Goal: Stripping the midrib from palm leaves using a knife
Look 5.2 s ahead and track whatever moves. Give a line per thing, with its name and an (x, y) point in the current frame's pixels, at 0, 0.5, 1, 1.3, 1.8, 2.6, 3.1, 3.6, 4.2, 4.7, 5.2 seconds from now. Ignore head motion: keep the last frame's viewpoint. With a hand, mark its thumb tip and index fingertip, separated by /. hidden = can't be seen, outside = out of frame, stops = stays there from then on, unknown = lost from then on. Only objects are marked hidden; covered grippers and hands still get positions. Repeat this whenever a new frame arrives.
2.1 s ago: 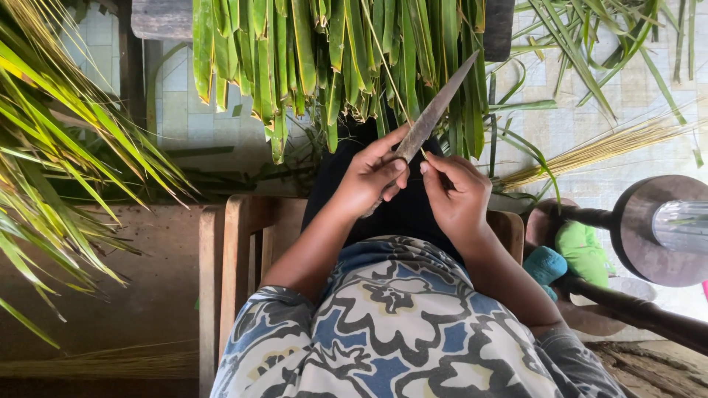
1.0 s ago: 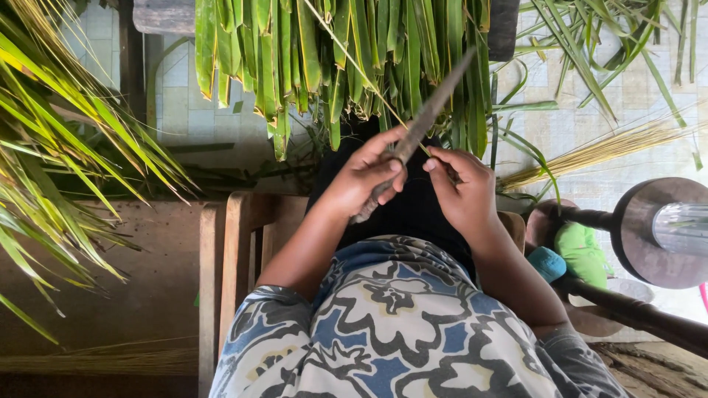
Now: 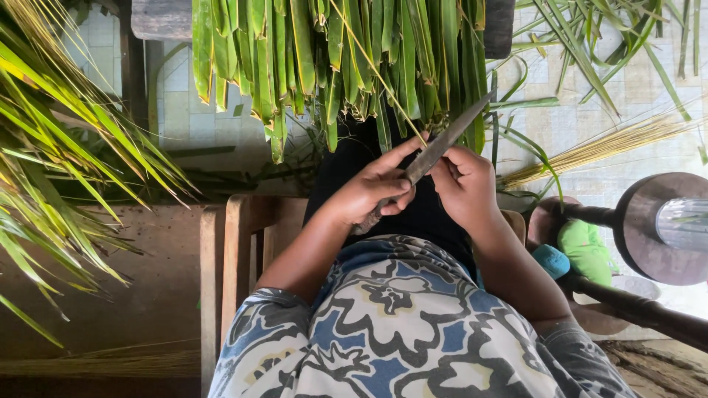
long metal knife: (424, 163) (425, 152) (419, 132) (403, 123) (415, 155) (425, 170) (419, 156) (403, 133) (377, 114) (392, 129) (323, 98)
thin palm leaf midrib: (379, 76) (391, 72) (391, 78) (380, 83) (376, 78) (383, 103) (400, 104) (392, 110) (373, 102) (375, 99) (337, 104)
left hand: (408, 187)/(423, 138) (410, 177)/(420, 132) (403, 163)/(411, 121) (391, 155)/(394, 111) (399, 179)/(412, 136) (402, 194)/(424, 155) (403, 179)/(416, 139) (390, 161)/(397, 120) (366, 144)/(372, 101) (377, 159)/(386, 116) (329, 123)/(316, 83)
right hand: (437, 159)/(431, 155) (433, 160)/(425, 155) (428, 170)/(423, 155) (426, 179)/(421, 164) (428, 167)/(421, 157) (438, 168)/(424, 162) (429, 171)/(421, 170) (425, 186)/(415, 181) (423, 190)/(414, 186) (425, 184)/(413, 182) (433, 188)/(422, 187)

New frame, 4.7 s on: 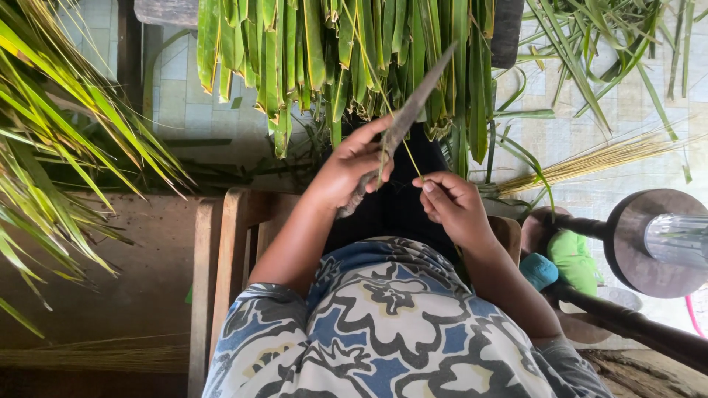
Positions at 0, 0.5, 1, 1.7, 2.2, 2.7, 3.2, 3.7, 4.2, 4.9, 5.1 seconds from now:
long metal knife: (399, 128) (331, 93) (408, 150) (350, 85) (260, 59) (410, 141) (437, 159) (382, 97) (433, 119) (437, 138) (438, 135)
thin palm leaf midrib: (383, 97) (344, 100) (407, 94) (364, 100) (341, 58) (439, 89) (416, 92) (389, 83) (397, 58) (412, 71) (418, 72)
left hand: (382, 158)/(393, 115) (335, 119)/(324, 77) (399, 173)/(406, 133) (342, 119)/(340, 68) (276, 86)/(249, 56) (399, 168)/(403, 131) (422, 184)/(439, 146) (375, 126)/(377, 80) (412, 149)/(426, 102) (412, 163)/(433, 117) (412, 161)/(431, 115)
right hand: (428, 186)/(416, 183) (435, 189)/(424, 188) (434, 168)/(422, 164) (444, 206)/(434, 206) (530, 166)/(519, 161) (463, 180)/(452, 177) (448, 180)/(437, 177) (455, 172)/(444, 165) (438, 137)/(432, 131) stops

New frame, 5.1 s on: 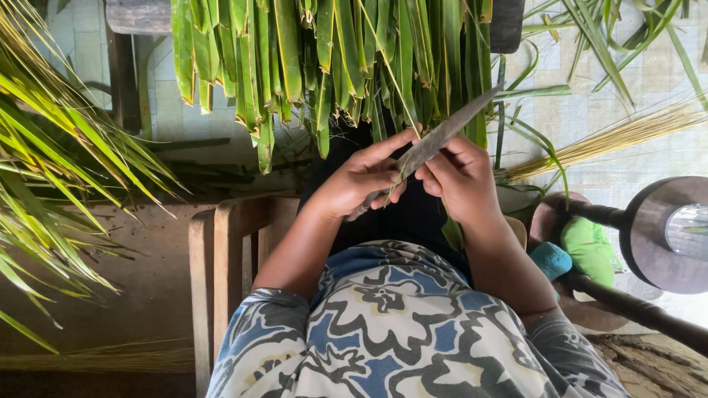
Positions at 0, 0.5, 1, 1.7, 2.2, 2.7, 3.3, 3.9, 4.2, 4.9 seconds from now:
long metal knife: (424, 150) (396, 124) (412, 157) (398, 146) (398, 146) (412, 165) (409, 149) (374, 115) (368, 112) (333, 98)
thin palm leaf midrib: (396, 84) (374, 81) (376, 83) (366, 83) (362, 87) (366, 86) (371, 83) (353, 88) (343, 86) (326, 84)
left hand: (397, 179)/(415, 129) (380, 157)/(389, 109) (389, 187)/(406, 136) (378, 177)/(394, 131) (375, 180)/(392, 128) (391, 195)/(411, 142) (391, 178)/(404, 132) (360, 153)/(366, 104) (355, 148)/(359, 101) (330, 130)/(323, 81)
right hand: (427, 153)/(420, 149) (418, 167)/(406, 152) (417, 164)/(405, 163) (414, 169)/(409, 151) (418, 170)/(410, 157) (421, 165)/(415, 161) (417, 166)/(412, 158) (409, 174)/(400, 159) (412, 173)/(405, 159) (424, 176)/(414, 163)

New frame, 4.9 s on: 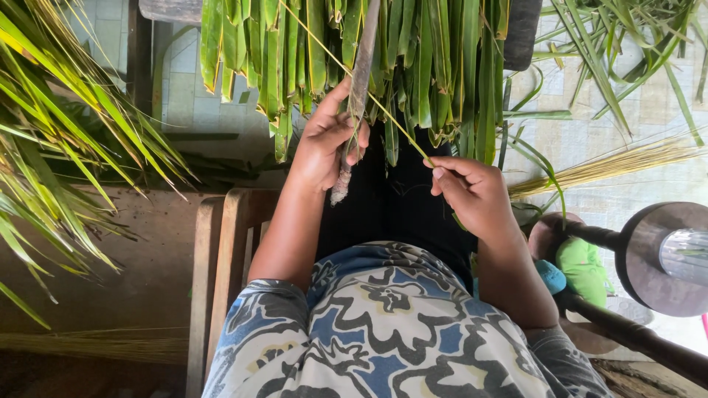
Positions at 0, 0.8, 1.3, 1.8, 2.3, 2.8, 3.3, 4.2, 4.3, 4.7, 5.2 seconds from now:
long metal knife: (358, 93) (437, 165) (443, 170) (434, 145) (436, 163) (408, 124) (370, 102) (431, 159) (432, 160) (420, 142) (397, 127)
thin palm leaf midrib: (354, 78) (400, 83) (408, 88) (412, 88) (407, 88) (382, 87) (358, 86) (387, 86) (390, 86) (381, 87) (380, 89)
left hand: (352, 124)/(350, 75) (415, 189)/(437, 142) (416, 195)/(441, 148) (414, 174)/(428, 128) (414, 191)/(435, 143) (390, 156)/(402, 112) (364, 136)/(365, 91) (413, 189)/(430, 140) (411, 191)/(431, 144) (399, 174)/(414, 125) (387, 155)/(395, 111)
right hand: (439, 174)/(431, 160) (446, 160)/(432, 164) (450, 164)/(440, 165) (442, 171)/(435, 159) (443, 170)/(432, 164) (434, 176)/(428, 162) (435, 174)/(429, 162) (449, 168)/(436, 163) (448, 169)/(435, 165) (442, 174)/(430, 165) (439, 180)/(429, 172)

